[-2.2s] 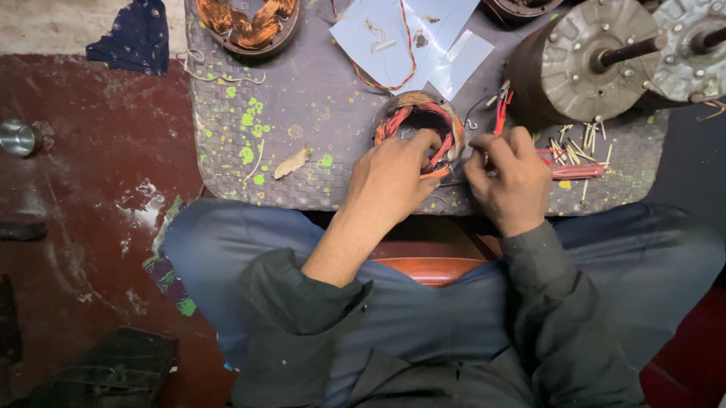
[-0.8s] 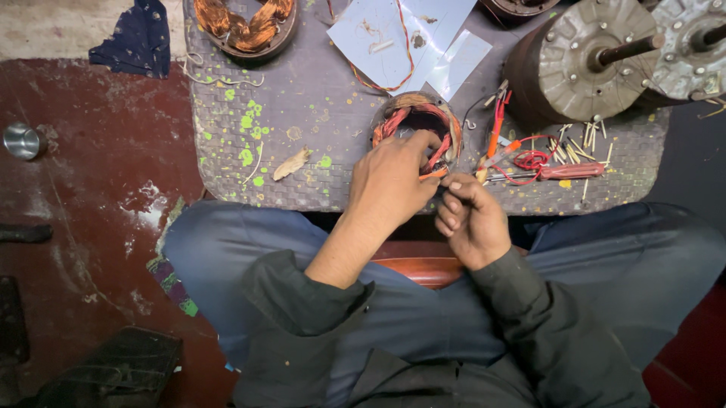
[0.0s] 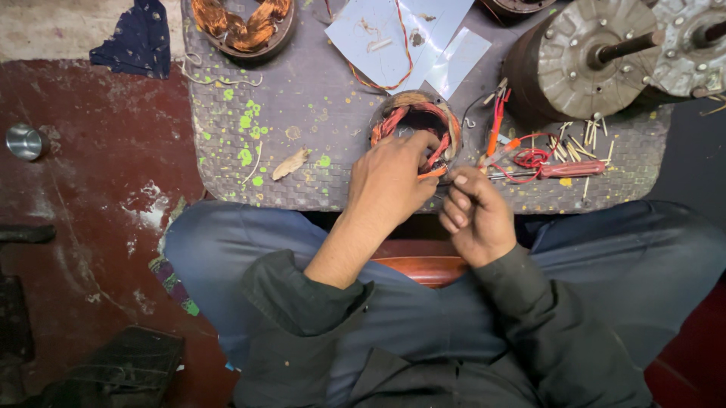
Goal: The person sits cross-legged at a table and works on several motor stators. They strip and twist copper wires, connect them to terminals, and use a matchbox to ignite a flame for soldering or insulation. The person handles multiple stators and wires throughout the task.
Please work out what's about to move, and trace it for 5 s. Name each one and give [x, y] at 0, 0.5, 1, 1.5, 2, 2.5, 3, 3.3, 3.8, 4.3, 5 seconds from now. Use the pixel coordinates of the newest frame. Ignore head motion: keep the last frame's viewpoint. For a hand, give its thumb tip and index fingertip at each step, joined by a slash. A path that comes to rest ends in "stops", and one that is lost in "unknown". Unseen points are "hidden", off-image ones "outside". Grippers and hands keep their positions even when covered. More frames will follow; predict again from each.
left hand: [429, 178]/[432, 144] [429, 179]/[432, 148] [427, 180]/[430, 144] [428, 180]/[429, 146] [439, 173]/[435, 139] [463, 166]/[463, 142] [459, 170]/[461, 161] [461, 158]/[454, 156] [449, 164]/[448, 160] [458, 159]/[447, 155] [453, 158]/[444, 153]
right hand: [462, 179]/[457, 179] [474, 170]/[468, 166] [465, 175]/[458, 172] [461, 180]/[454, 174] [492, 153]/[474, 146] [487, 156]/[477, 139] [477, 153]/[474, 151] [474, 153]/[473, 147] [483, 154]/[471, 143] stops

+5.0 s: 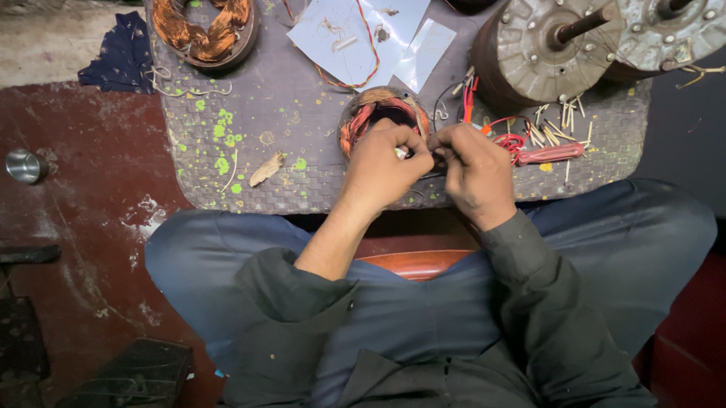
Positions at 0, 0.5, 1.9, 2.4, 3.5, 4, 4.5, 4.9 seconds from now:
colorful matchbox: [402, 152] [400, 151] [403, 150] [277, 114] [296, 113] stops
orange continuity tester with red wire: [468, 112] [468, 112] [468, 112] [468, 112] [471, 138] [469, 127] [432, 274] [422, 270]
left hand: [427, 157]/[419, 153] [424, 159]/[419, 154] [421, 157]/[423, 153] [302, 114]/[294, 82] [303, 91]/[280, 70] [280, 91]/[263, 78] [410, 203]/[416, 193] [364, 203]/[370, 194]
right hand: [453, 152]/[438, 143] [450, 154]/[437, 145] [449, 146]/[441, 143] [615, 133]/[613, 111] [483, 161]/[471, 140] [483, 155]/[461, 131] [454, 267]/[424, 250] [452, 206]/[460, 157]

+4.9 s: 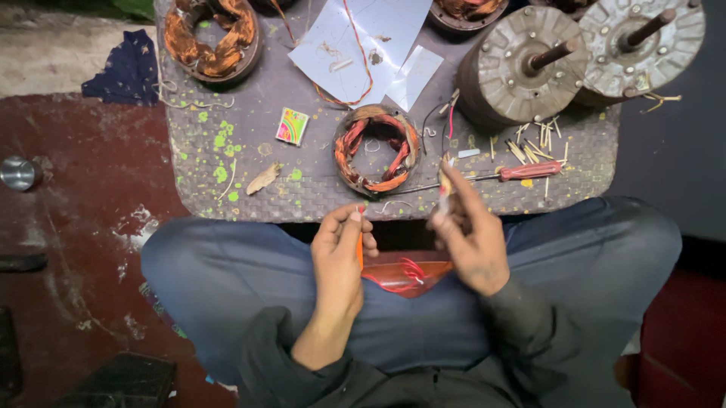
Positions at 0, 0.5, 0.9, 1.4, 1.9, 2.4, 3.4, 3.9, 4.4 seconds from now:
orange continuity tester with red wire: [406, 270] [392, 229] [387, 229] [384, 233] [384, 230] stops
left hand: [355, 214]/[361, 206] [354, 202]/[361, 195] [355, 203]/[361, 197] [362, 205]/[366, 197] [369, 208]/[369, 198] [370, 206]/[369, 197] [367, 198]/[367, 196] stops
right hand: [438, 217]/[445, 172] [428, 180]/[428, 174] [423, 182]/[424, 180] [425, 183]/[427, 184] [425, 183]/[426, 185] [425, 183]/[426, 186] [423, 187]/[425, 188] [415, 198]/[418, 199] [425, 192]/[426, 188]

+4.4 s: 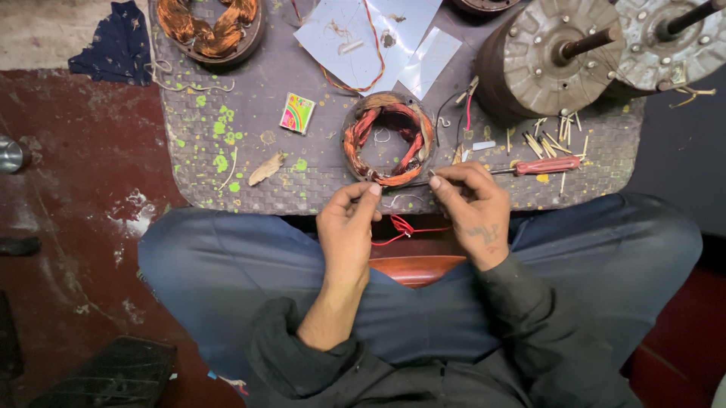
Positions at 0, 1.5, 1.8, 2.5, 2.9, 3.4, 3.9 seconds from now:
orange continuity tester with red wire: [400, 227] [399, 224] [397, 224] [396, 224] [396, 224] [396, 225] [397, 249]
left hand: [375, 190]/[375, 187] [370, 190]/[376, 185] [369, 192]/[375, 185] [374, 190]/[376, 186] [374, 190]/[376, 186] [374, 190]/[376, 186] [366, 212]/[366, 205]
right hand: [435, 183]/[436, 179] [435, 174]/[435, 177] [434, 177]/[433, 178] [439, 174]/[439, 177] [439, 174]/[439, 177] [439, 175]/[441, 178] [421, 220]/[420, 218]

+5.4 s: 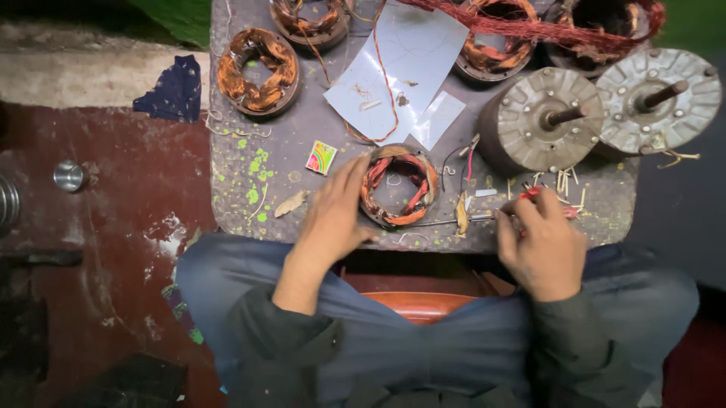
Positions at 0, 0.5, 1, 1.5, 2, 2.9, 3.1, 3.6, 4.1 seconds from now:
stator with red and orange copper windings: [398, 186] [402, 186] [409, 184] [407, 198] [434, 230] [423, 239] [424, 239] [453, 224] [442, 236]
orange continuity tester with red wire: [530, 197] [470, 170] [500, 199] stops
left hand: [371, 236]/[362, 155] [393, 239]/[373, 145] [407, 226]/[381, 147] [418, 250]/[369, 165] [434, 295]/[378, 189] [411, 316]/[367, 193] [416, 320]/[369, 197] [447, 323]/[383, 196] [445, 306]/[398, 186]
right hand: [496, 214]/[508, 213] [462, 193]/[468, 185] [453, 204]/[459, 180] [460, 228]/[460, 208] [493, 260]/[476, 182] [454, 267]/[461, 215] [456, 262]/[458, 206] [508, 241]/[497, 186] [490, 284]/[507, 219]

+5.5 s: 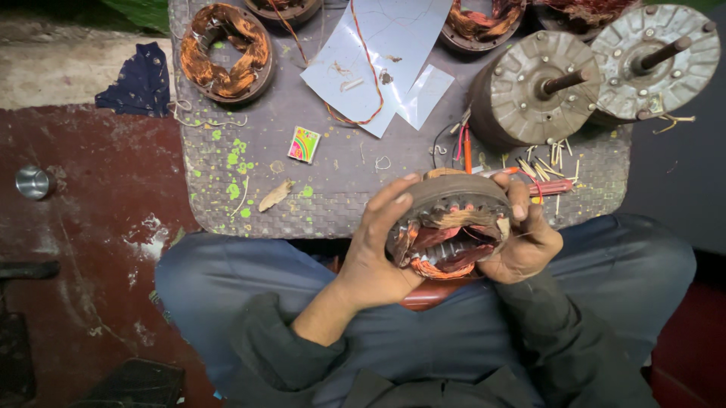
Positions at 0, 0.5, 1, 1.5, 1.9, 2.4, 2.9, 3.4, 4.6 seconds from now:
stator with red and orange copper windings: [449, 224] [455, 232] [478, 254] [486, 267] [469, 246] [445, 217] [400, 218] [332, 149] [338, 129]
left hand: [450, 263]/[406, 196] [460, 293]/[417, 215] [468, 303]/[459, 281] [464, 298]/[457, 275] [461, 298]/[441, 212] [436, 293]/[408, 163] [322, 212]/[356, 157] [259, 147]/[291, 121] [323, 127]/[292, 105]
right hand: [541, 208]/[521, 221] [529, 194]/[502, 192] [516, 194]/[472, 182] [545, 210]/[505, 219] [542, 212]/[509, 210] [532, 199]/[496, 195] [487, 202]/[452, 194] [448, 187]/[423, 180] [425, 190]/[411, 185]

